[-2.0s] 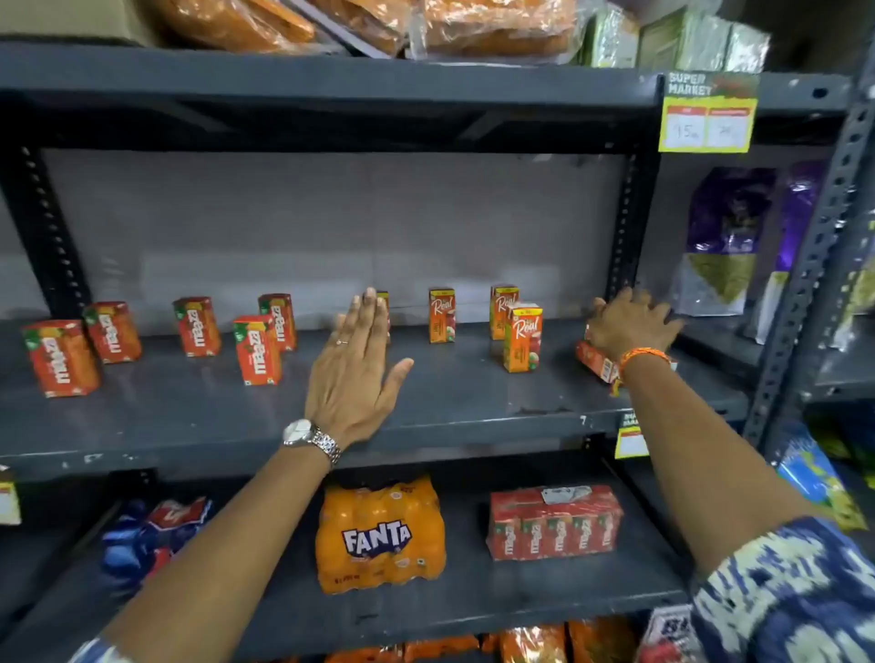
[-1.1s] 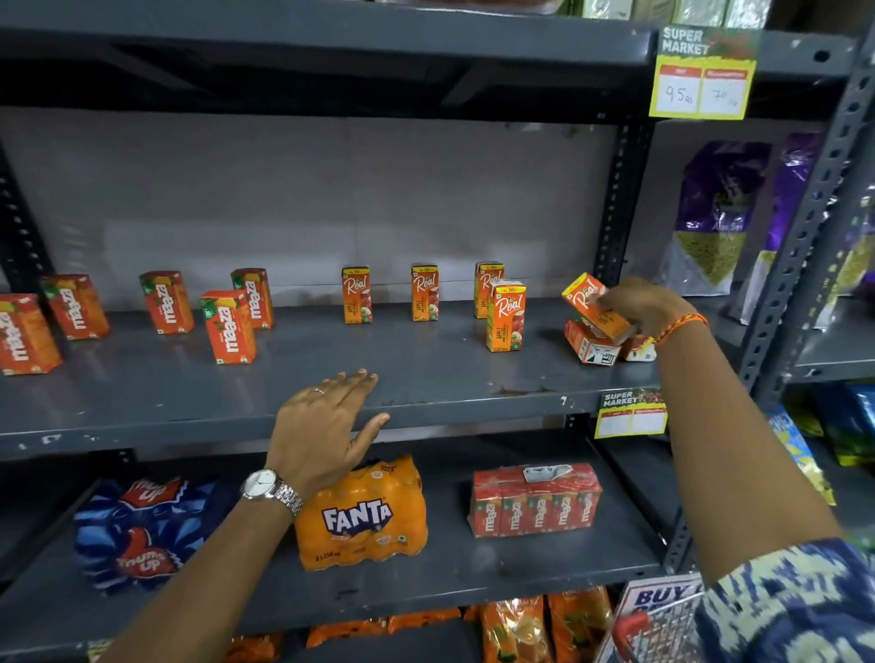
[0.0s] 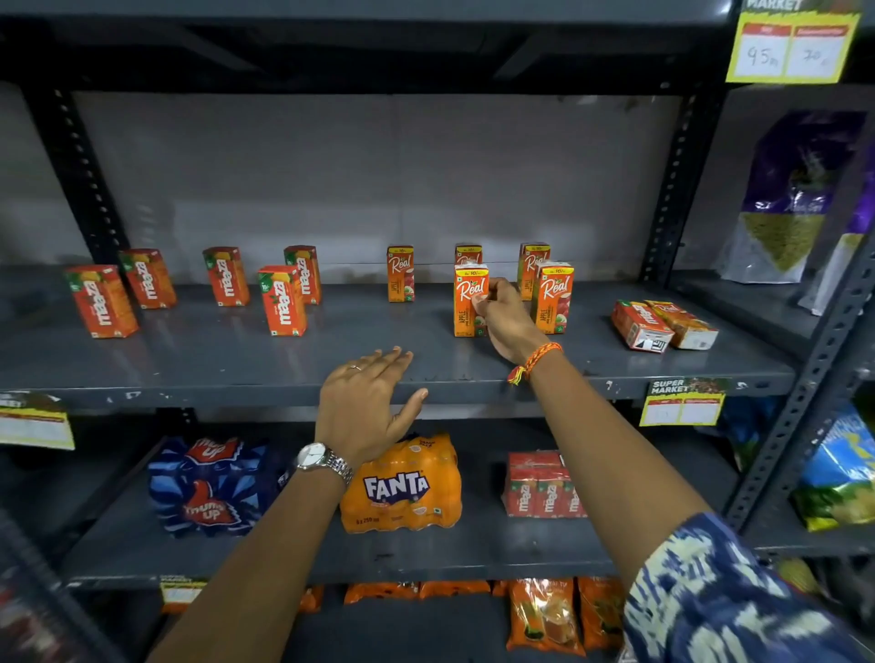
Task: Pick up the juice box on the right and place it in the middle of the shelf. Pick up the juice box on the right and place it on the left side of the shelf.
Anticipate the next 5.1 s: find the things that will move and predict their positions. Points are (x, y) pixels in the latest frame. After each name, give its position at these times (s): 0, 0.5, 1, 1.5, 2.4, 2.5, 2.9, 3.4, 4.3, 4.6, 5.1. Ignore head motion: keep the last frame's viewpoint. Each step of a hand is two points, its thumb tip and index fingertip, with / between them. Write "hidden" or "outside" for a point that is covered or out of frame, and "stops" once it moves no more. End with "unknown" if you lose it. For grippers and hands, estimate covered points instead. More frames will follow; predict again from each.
red Maaza juice box: (640, 325) (640, 325) (633, 316) (635, 320) (416, 275) (372, 280) (215, 300) (181, 304) stops
orange Real juice box: (682, 324) (682, 324) (682, 324) (682, 324) (682, 324) (682, 324) (682, 324) (682, 324) (682, 324) (682, 324) (651, 313)
left hand: (420, 388)/(402, 358) (419, 389)/(400, 359) (424, 384)/(413, 362) (424, 385)/(415, 362) (285, 398)/(288, 371) (249, 398)/(254, 371) (144, 396)/(157, 372) (127, 396)/(148, 373) (316, 396)/(319, 373) (410, 385)/(410, 366) (431, 383)/(425, 361)
right hand: (477, 300)/(477, 287) (551, 287)/(551, 277) (641, 320)/(659, 326) (638, 322)/(634, 323) (415, 300)/(416, 290) (372, 304)/(375, 293) (219, 322)/(231, 309) (187, 327)/(208, 310) (453, 278)/(444, 261) (627, 302)/(634, 293) (664, 324)/(699, 317)

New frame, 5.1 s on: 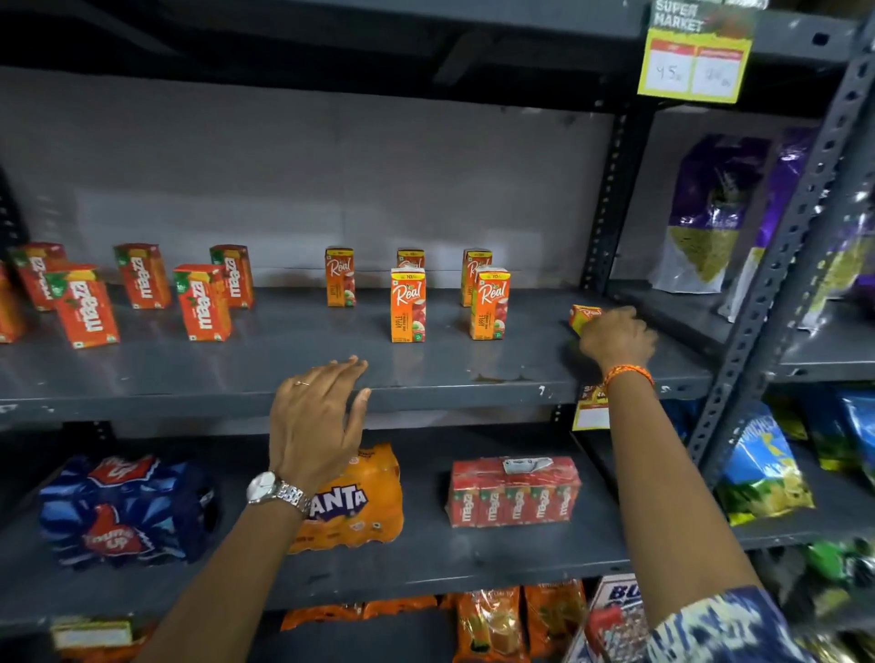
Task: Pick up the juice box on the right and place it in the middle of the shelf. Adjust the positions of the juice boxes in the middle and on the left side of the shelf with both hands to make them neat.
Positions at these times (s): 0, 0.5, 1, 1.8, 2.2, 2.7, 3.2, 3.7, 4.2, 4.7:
orange Real juice box: (587, 320) (573, 323) (534, 261) (322, 293) (317, 307) (313, 307) (325, 306) (333, 306) stops
left hand: (361, 390)/(357, 368) (362, 391)/(357, 369) (345, 400)/(343, 369) (256, 407)/(261, 374) (256, 405)/(261, 372) (298, 346)/(269, 309) (331, 337)/(320, 322) (334, 338)/(326, 320) (319, 356)/(306, 337) (327, 383)/(314, 364)
right hand: (596, 330)/(628, 323) (583, 319)/(573, 321) (535, 284)/(540, 267) (326, 311)/(336, 287) (321, 326)/(334, 303) (403, 333)/(424, 304) (408, 323)/(417, 307) (415, 322)/(424, 306) (473, 316)/(496, 295) (468, 325)/(505, 305)

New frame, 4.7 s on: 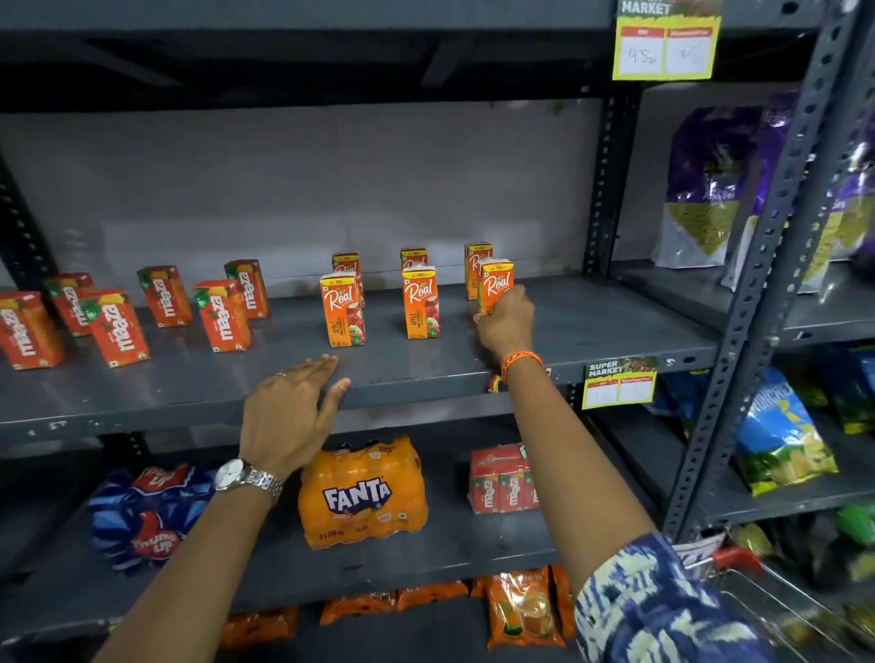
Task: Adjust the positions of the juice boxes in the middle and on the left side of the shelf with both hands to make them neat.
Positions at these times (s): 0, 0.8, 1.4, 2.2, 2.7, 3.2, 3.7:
red Maaza juice box: (223, 314) (223, 314) (220, 316) (214, 319) (185, 321) stops
red Maaza juice box: (26, 329) (26, 329) (26, 329) (26, 329) (23, 326) (48, 322) (41, 323)
left hand: (343, 380)/(330, 365) (116, 358)/(106, 352) (127, 356)/(128, 331) (130, 352)/(131, 329) (29, 347)/outside (70, 347)/(20, 341) (61, 351)/(11, 345)
right hand: (473, 316)/(508, 294) (268, 305)/(274, 282) (223, 331)/(239, 311) (214, 337)/(238, 313) (184, 370)/(216, 359) (190, 382)/(219, 378) (187, 383)/(216, 379)

